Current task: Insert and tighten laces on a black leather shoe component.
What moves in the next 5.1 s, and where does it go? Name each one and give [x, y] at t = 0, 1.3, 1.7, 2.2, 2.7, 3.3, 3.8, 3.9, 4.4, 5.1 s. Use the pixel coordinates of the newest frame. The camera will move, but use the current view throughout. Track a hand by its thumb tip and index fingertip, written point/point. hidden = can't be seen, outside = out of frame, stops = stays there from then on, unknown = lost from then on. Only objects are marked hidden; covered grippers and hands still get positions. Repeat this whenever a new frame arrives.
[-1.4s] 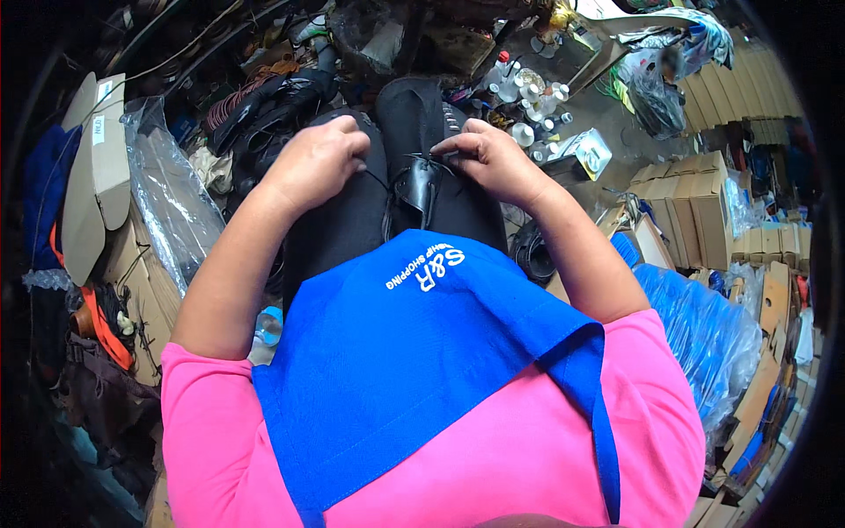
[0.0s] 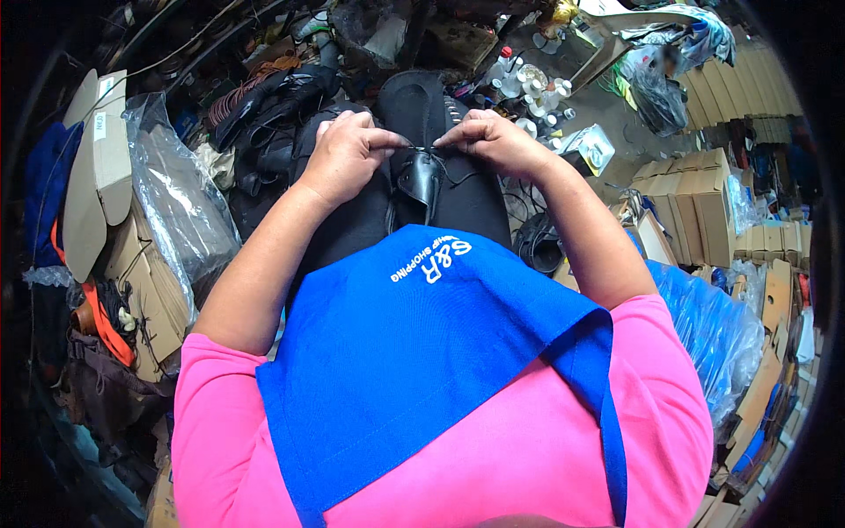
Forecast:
thin black lace cord: [422, 148] [422, 147] [425, 145] [422, 150] [420, 148] [428, 149] [408, 151] [402, 152] [408, 148] [415, 147]
left hand: [384, 153]/[399, 143] [392, 152]/[405, 147] [398, 161]/[410, 149] [404, 163]/[402, 146] [385, 154]/[381, 145] [400, 145]/[401, 138] [356, 157]/[365, 151] [258, 169]/[267, 161] [306, 149]/[310, 159] [273, 158]/[286, 108]
right hand: [459, 149]/[438, 144] [457, 157]/[434, 147] [456, 161]/[435, 143] [433, 154]/[427, 143] [449, 150]/[454, 142] [472, 104]/[473, 95] [457, 146]/[437, 141] [521, 137]/[504, 128] [511, 111]/[499, 125] [546, 170]/[543, 139]

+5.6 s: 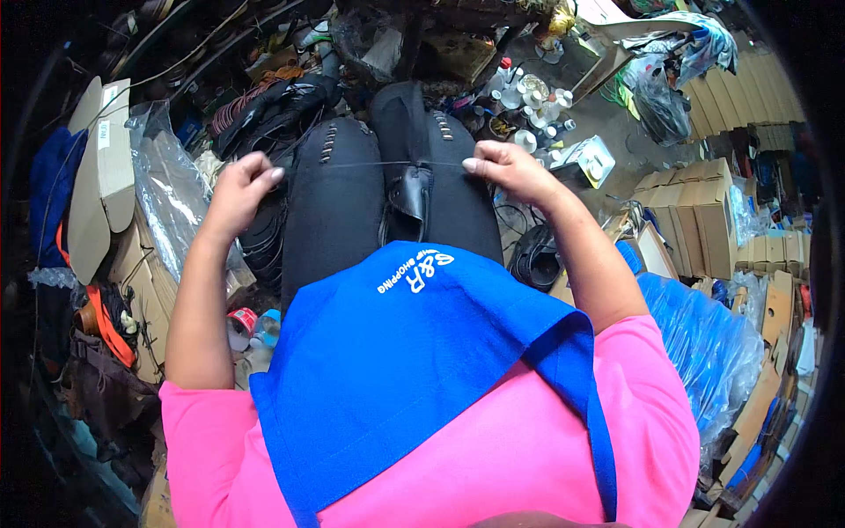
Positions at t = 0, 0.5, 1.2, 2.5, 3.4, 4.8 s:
black leather shoe upper: [408, 164] [411, 166] [413, 164] [410, 167] [401, 167] [428, 168]
thin black lace cord: [403, 162] [424, 160] [426, 160] [416, 162] [398, 167] [328, 162]
left hand: [283, 170]/[275, 177] [398, 152]/[406, 95] [411, 161]/[414, 147] [401, 163]/[418, 157] [332, 189]/[340, 167] [418, 224]/[406, 176]
right hand: [463, 163]/[481, 172] [449, 145]/[442, 135] [443, 158]/[438, 149] [435, 176]/[436, 173] [441, 160]/[451, 149] [436, 138]/[454, 119]

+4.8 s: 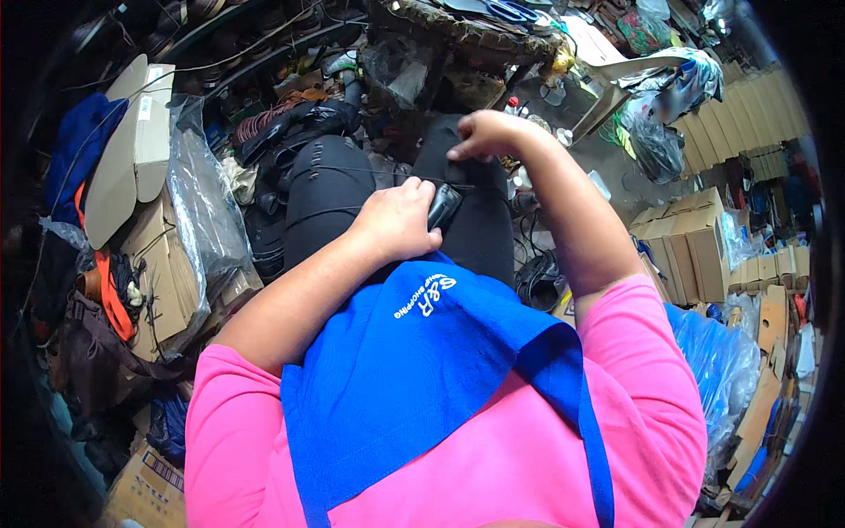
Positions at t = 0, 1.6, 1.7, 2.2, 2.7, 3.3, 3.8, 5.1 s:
thin black lace cord: [354, 172] [458, 190] [461, 193] [458, 192] [455, 191] [446, 188] [393, 192] [436, 186]
left hand: [432, 235]/[422, 191] [442, 173]/[446, 135] [441, 170]/[448, 134] [439, 173]/[440, 161] [439, 174]/[444, 163] [435, 183]/[449, 159] [278, 146]/[286, 135] [408, 183]/[418, 175]
right hand: [451, 160]/[466, 146] [494, 201]/[492, 196] [491, 197]/[480, 186] [483, 195]/[470, 187] [481, 192]/[467, 185] [455, 195]/[451, 186] [470, 206]/[451, 184] [473, 194]/[453, 182]

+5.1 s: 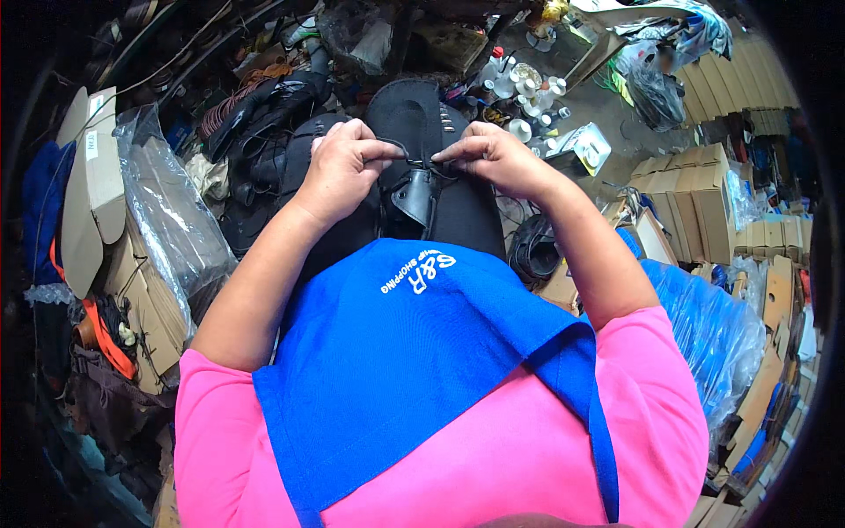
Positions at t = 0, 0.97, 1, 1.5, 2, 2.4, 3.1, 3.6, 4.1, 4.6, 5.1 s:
thin black lace cord: [417, 161] [419, 161] [419, 161] [421, 161] [415, 161] [418, 161] [421, 161] [429, 164] [403, 166] [397, 161] [401, 157]
left hand: [384, 163]/[394, 152] [391, 166]/[399, 158] [391, 166]/[399, 157] [392, 168]/[398, 158] [380, 171]/[388, 156] [399, 172]/[396, 157] [397, 164]/[394, 153] [396, 159]/[398, 152] [363, 179]/[371, 174] [150, 171]/[159, 165] [60, 225]/[55, 218]
right hand: [461, 167]/[437, 155] [456, 164]/[435, 159] [456, 164]/[435, 159] [455, 165]/[435, 159] [452, 175]/[432, 156] [436, 168]/[429, 160] [449, 182]/[451, 167] [487, 118]/[488, 107] [445, 163]/[439, 157] [527, 79]/[516, 81] [610, 187]/[607, 174]

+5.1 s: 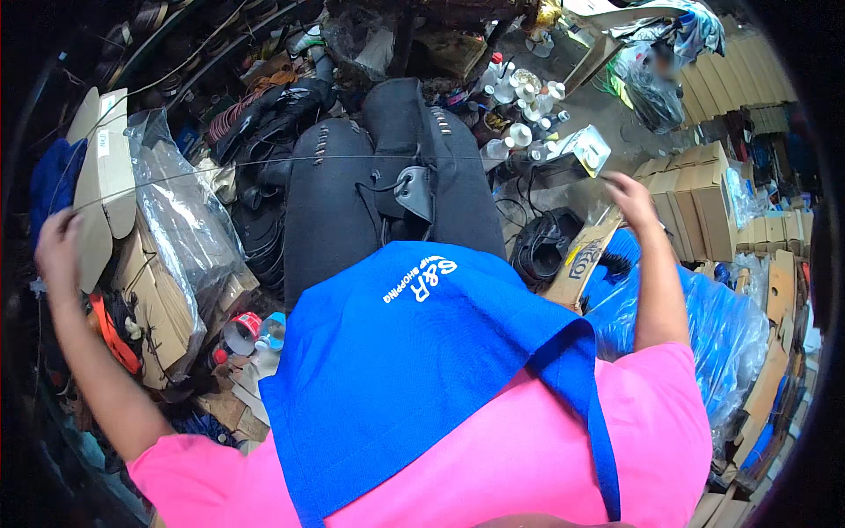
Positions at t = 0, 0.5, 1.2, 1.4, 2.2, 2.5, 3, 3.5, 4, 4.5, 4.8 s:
thin black lace cord: [403, 157] [412, 159] [440, 150] [443, 147] [434, 148] [432, 148] [429, 149] [426, 151] [418, 150] [405, 133] [413, 144]
left hand: [71, 218]/[67, 211] [350, 184]/[362, 139] [417, 159]/[418, 95] [419, 157]/[416, 99] [413, 158]/[410, 147] [415, 157]/[411, 150] [415, 156]/[412, 148] [418, 156]/[414, 150] [410, 160]/[420, 151] [400, 150]/[403, 147] [407, 149]/[414, 137]
right hand: [607, 187]/[604, 175] [468, 181]/[456, 160] [467, 145]/[457, 138] [455, 147]/[449, 139] [446, 157]/[440, 150] [447, 158]/[440, 150] [447, 160]/[442, 153] [444, 161]/[441, 153] [445, 168]/[436, 160] [428, 167]/[435, 166] [440, 156]/[436, 159]

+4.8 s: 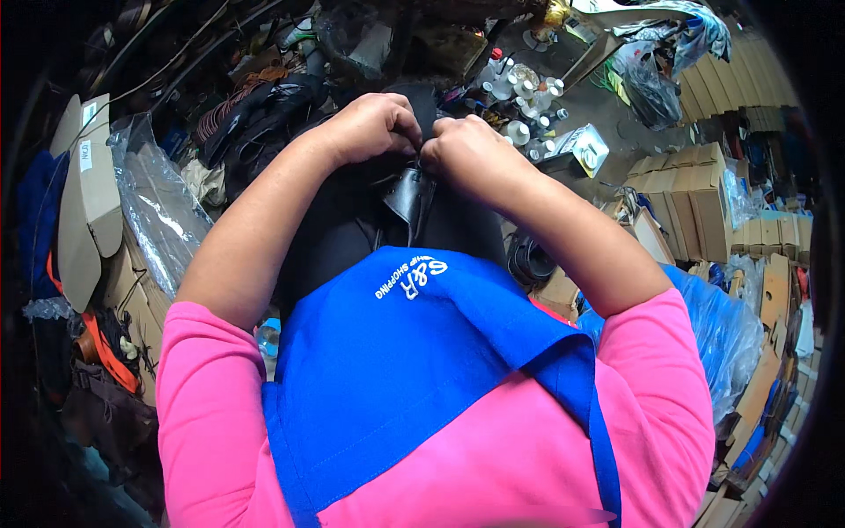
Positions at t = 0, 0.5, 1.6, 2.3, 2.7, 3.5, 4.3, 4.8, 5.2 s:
black leather shoe upper: [412, 169] [404, 170] [398, 165] [417, 161] [431, 148] [412, 170] [410, 163] [422, 166] [425, 164]
thin black lace cord: [417, 158] [414, 175] [416, 172] [462, 199] stops
left hand: [405, 153]/[413, 140] [377, 181]/[379, 162] [258, 116]/[273, 130] [429, 238]/[400, 182] [376, 171]/[405, 145] [390, 226]/[393, 184] [379, 170]/[393, 166] [383, 188]/[386, 183] [409, 220]/[394, 197]
right hand: [441, 162]/[435, 164] [440, 185]/[447, 165] [512, 130]/[509, 151] [424, 128]/[441, 104] [463, 134]/[480, 140] [428, 163]/[444, 161] [430, 151]/[441, 143] [448, 145]/[459, 143] [442, 145]/[460, 146]

